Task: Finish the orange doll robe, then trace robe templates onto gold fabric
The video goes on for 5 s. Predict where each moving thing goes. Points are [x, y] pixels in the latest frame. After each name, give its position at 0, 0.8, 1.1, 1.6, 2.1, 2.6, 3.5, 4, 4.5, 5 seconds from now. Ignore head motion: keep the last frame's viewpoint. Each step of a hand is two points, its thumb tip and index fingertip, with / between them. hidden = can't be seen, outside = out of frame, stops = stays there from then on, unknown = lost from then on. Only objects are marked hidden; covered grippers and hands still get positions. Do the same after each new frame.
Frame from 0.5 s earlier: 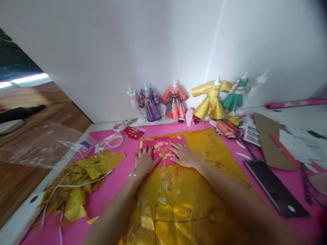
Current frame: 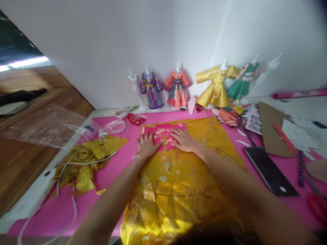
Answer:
gold satin fabric sheet: [183, 182] [183, 182] [183, 182] [183, 182] [183, 182] [187, 187] [192, 203] [195, 205] [197, 195] [197, 193]
red floral paper robe template: [165, 135] [165, 135] [165, 135] [165, 135] [165, 135] [165, 141] [165, 157] [166, 164] stops
left hand: [163, 141]/[153, 133] [162, 140]/[153, 133] [161, 140]/[152, 133] [160, 140]/[152, 132] [160, 142]/[152, 134] [161, 147]/[152, 138] [162, 162]/[151, 151] [160, 169]/[152, 157] [159, 174]/[154, 158] [162, 172]/[158, 160]
right hand: [171, 143]/[169, 133] [174, 142]/[175, 133] [175, 143]/[176, 131] [175, 142]/[177, 130] [176, 144]/[178, 131] [177, 151]/[178, 136] [180, 167]/[181, 149] [183, 173]/[183, 155] stops

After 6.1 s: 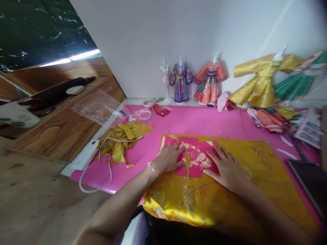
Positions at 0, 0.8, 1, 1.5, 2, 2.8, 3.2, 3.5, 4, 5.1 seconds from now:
left hand: [185, 163]/[185, 147] [184, 166]/[187, 148] [190, 166]/[189, 148] [191, 165]/[189, 146] [197, 163]/[188, 145] stops
right hand: [205, 168]/[206, 152] [205, 168]/[206, 152] [204, 168]/[207, 152] [204, 162]/[207, 150] [204, 162]/[206, 149] [207, 164]/[207, 148] [211, 167]/[209, 149] [216, 174]/[210, 149] [215, 172]/[210, 150] [214, 163]/[211, 152]

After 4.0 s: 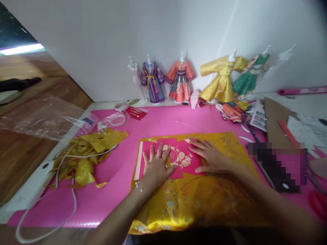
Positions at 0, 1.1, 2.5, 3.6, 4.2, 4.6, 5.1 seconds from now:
right hand: [195, 170]/[188, 149] [193, 161]/[189, 151] [194, 164]/[189, 146] stops

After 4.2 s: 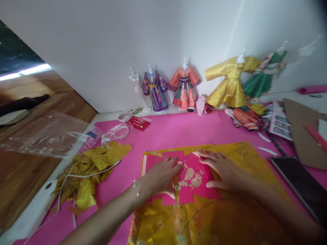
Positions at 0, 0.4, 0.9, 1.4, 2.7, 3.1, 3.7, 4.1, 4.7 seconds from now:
left hand: [177, 197]/[182, 167] [180, 196]/[184, 167] [177, 196]/[184, 167] [178, 194]/[186, 169] [175, 198]/[182, 170] [173, 196]/[182, 172] [176, 197]/[181, 168] [175, 197]/[181, 169] [169, 191]/[178, 165]
right hand: [207, 183]/[199, 162] [206, 184]/[199, 162] [206, 183]/[199, 162] [195, 180]/[193, 163] [184, 196]/[180, 168] [184, 196]/[180, 166] [183, 197]/[179, 161] [182, 196]/[179, 158] [182, 193]/[180, 159]

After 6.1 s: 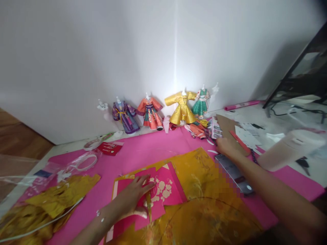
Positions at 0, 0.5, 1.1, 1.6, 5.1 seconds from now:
purple patterned pencil: [254, 157] [254, 157] hidden hidden [137, 154]
left hand: [149, 217]/[155, 184] [145, 216]/[153, 183] [144, 216]/[153, 183] [145, 214]/[153, 183] [154, 219]/[158, 190]
right hand: [215, 146]/[219, 145] [214, 143]/[217, 142] [218, 141]/[215, 138] [245, 154]/[243, 154] [150, 156]/[149, 151]

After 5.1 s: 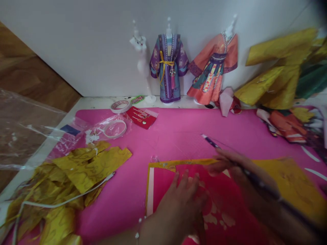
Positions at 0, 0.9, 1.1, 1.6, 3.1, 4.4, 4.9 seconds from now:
purple patterned pencil: [250, 177] [200, 144] [207, 144] [206, 145] [208, 142] [194, 140] [178, 135]
left hand: [205, 241]/[206, 195] [212, 243]/[207, 190] [210, 232]/[207, 191] [210, 227]/[204, 193] [210, 220]/[206, 194] [208, 217]/[207, 191] [203, 210]/[206, 194]
right hand: [230, 160]/[218, 146] [173, 155]/[180, 160] [173, 158]/[184, 160] [172, 159]/[183, 163] [175, 159]/[180, 165] [175, 160]/[181, 162] [173, 158]/[176, 160]

